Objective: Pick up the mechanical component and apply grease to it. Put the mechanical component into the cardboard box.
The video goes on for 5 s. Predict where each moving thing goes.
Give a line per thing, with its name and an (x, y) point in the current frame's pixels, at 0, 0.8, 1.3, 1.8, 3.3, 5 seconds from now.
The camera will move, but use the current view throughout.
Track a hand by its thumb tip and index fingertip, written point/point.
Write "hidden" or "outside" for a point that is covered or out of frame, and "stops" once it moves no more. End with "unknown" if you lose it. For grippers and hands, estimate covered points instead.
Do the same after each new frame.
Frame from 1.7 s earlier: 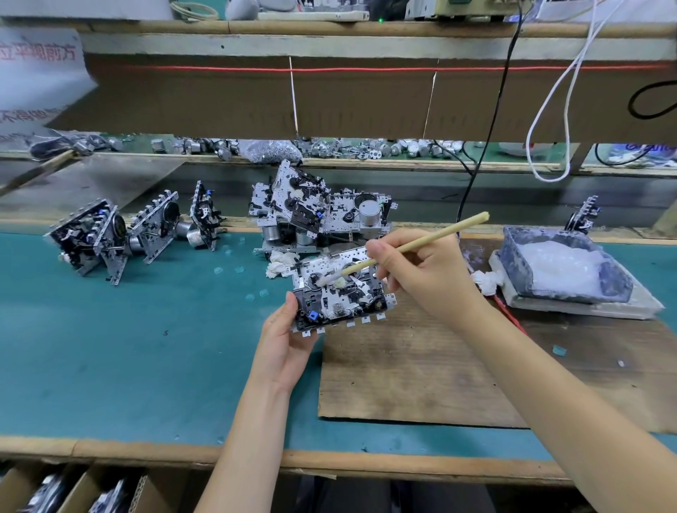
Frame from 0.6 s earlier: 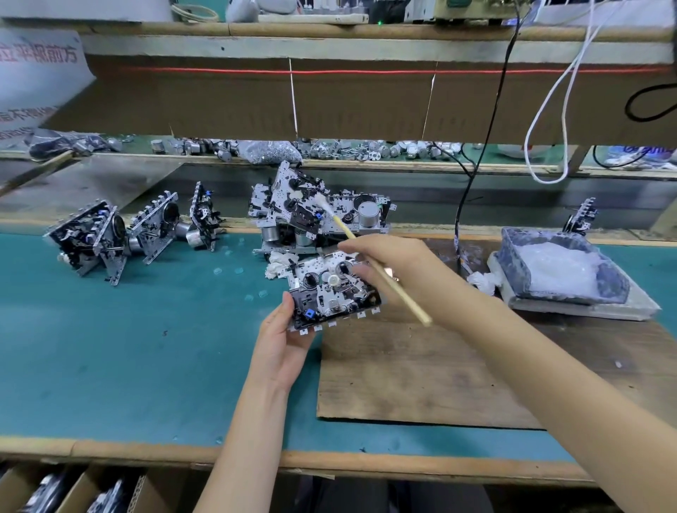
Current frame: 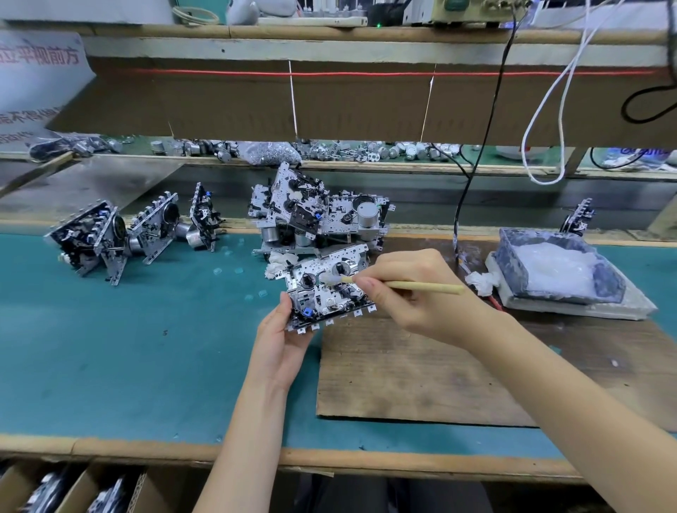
wooden-handled grease brush: (394, 283) (386, 292) (389, 288) (499, 327) (508, 324) (508, 324)
right hand: (354, 275)/(353, 289) (358, 284)/(349, 283) (362, 276)/(352, 270) (503, 322)/(503, 295) unknown

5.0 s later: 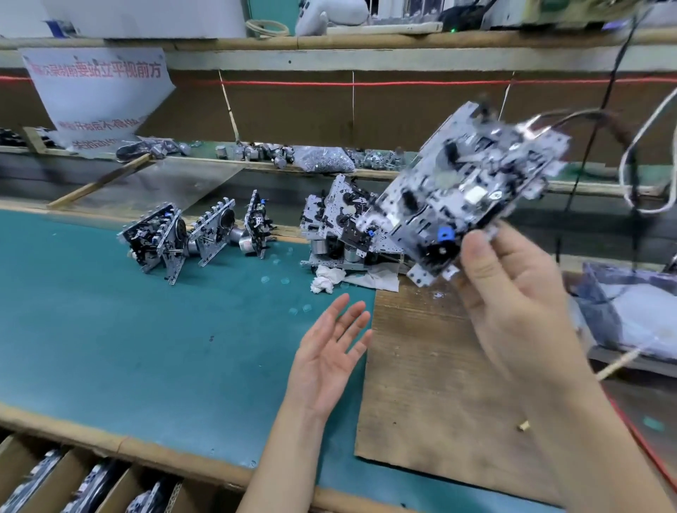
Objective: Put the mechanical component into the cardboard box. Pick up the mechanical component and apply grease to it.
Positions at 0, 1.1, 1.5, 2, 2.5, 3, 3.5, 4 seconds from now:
metal cassette mechanism: hidden (341, 341) (131, 394) outside hidden hidden hidden hidden

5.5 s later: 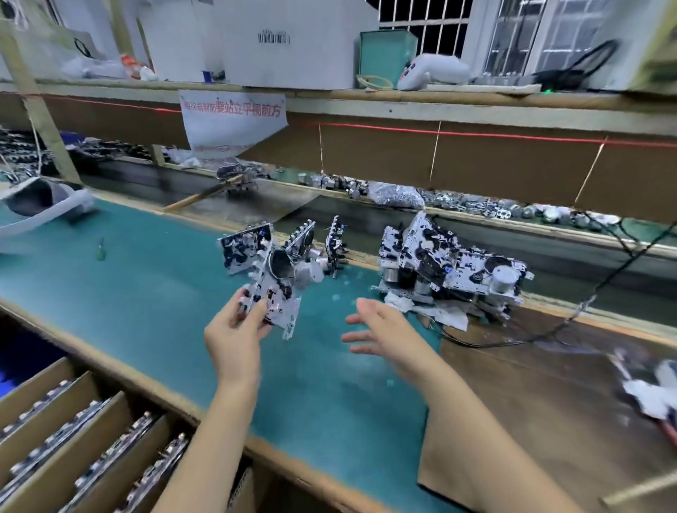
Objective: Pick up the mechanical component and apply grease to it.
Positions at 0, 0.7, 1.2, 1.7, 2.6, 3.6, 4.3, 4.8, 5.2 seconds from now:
wooden-handled grease brush: (651, 486) (651, 486) (651, 486) (651, 486) (651, 486) (651, 486) (651, 486) outside outside
metal cassette mechanism: (277, 288) (419, 332) (400, 327) (411, 337) (418, 338) (410, 343) (452, 344) (457, 354) (456, 355)
black power cable with connector: (598, 288) (598, 288) (573, 299) (627, 313) (615, 310) (633, 309) stops
left hand: (261, 302)/(242, 278) (399, 367)/(408, 352) (375, 349)/(392, 339) (378, 351)/(397, 336) (381, 346)/(395, 334) (389, 349)/(405, 341) (409, 349)/(428, 342) (413, 355)/(434, 348) (413, 356)/(432, 348)
right hand: (354, 298)/(346, 300) (449, 311)/(430, 318) (426, 340)/(440, 345) (471, 313)/(488, 344) (475, 328)/(498, 356) (410, 386)/(405, 289) (599, 412)/(625, 429) outside/(662, 454) outside

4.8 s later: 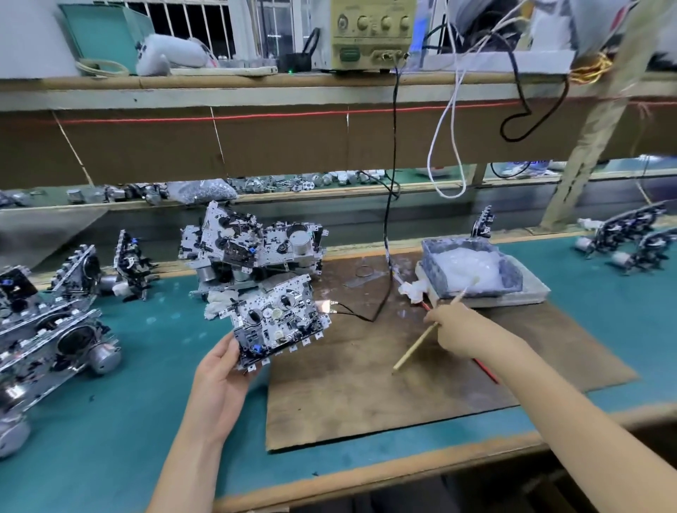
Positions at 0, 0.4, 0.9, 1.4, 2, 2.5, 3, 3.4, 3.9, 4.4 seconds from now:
wooden-handled grease brush: (432, 329) (442, 278) (350, 282) (309, 296) (313, 291) (311, 279) (304, 282) (278, 300) (311, 320) (314, 322)
right hand: (445, 327)/(423, 323) (450, 282)/(446, 290) (333, 283)/(319, 284) (309, 297)/(295, 301) (311, 291)/(297, 297) (310, 265)/(306, 287) (298, 281)/(282, 256) (280, 358)/(263, 279) (289, 313)/(282, 308) (295, 318)/(289, 318)

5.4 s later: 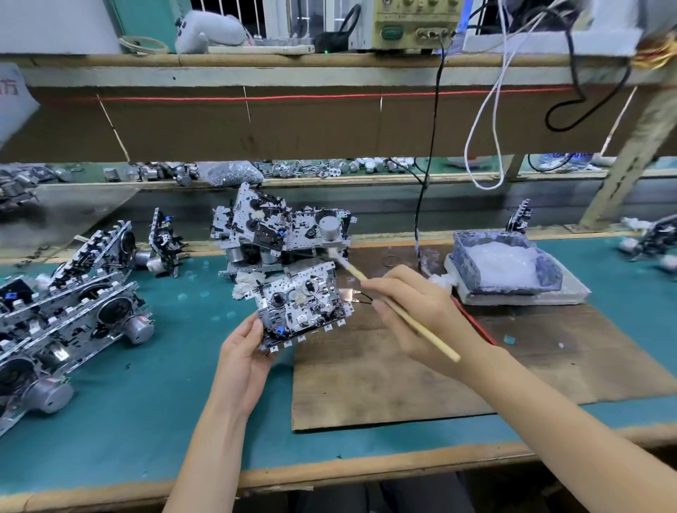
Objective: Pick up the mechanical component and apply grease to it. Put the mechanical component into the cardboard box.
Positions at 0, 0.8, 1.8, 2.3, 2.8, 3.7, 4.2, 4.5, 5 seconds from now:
wooden-handled grease brush: (395, 306) (424, 285) (445, 329) stops
metal cassette mechanism: (303, 305) (302, 307) (299, 303) (286, 284) hidden hidden hidden hidden hidden
right hand: (371, 294)/(361, 283) (412, 283)/(416, 276) (347, 320)/(365, 342) (276, 314)/(274, 318) unknown

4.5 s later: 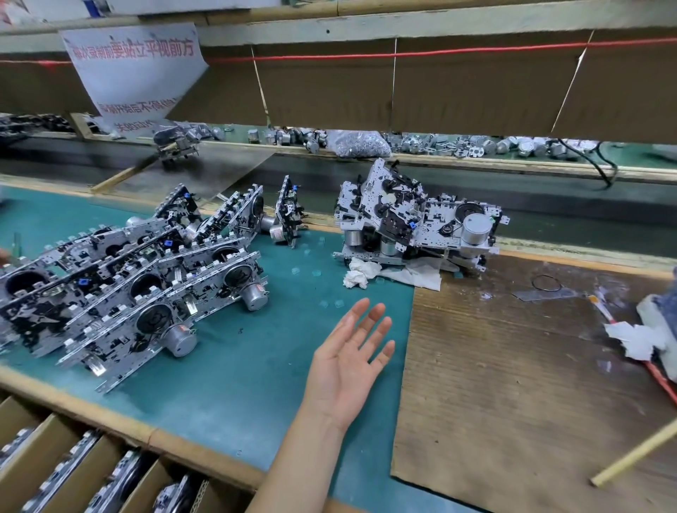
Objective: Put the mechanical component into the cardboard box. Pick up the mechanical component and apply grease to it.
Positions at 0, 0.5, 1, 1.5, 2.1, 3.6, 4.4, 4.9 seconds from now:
metal cassette mechanism: hidden hidden hidden (439, 339) (452, 344) (461, 189) (461, 189) (493, 192)
metal cassette mechanism: (224, 286) (224, 286) (224, 286) (224, 286) (224, 286) (224, 286) (227, 287) (362, 255)
black power cable with connector: hidden hidden hidden (675, 251) (577, 222) (606, 219) stops

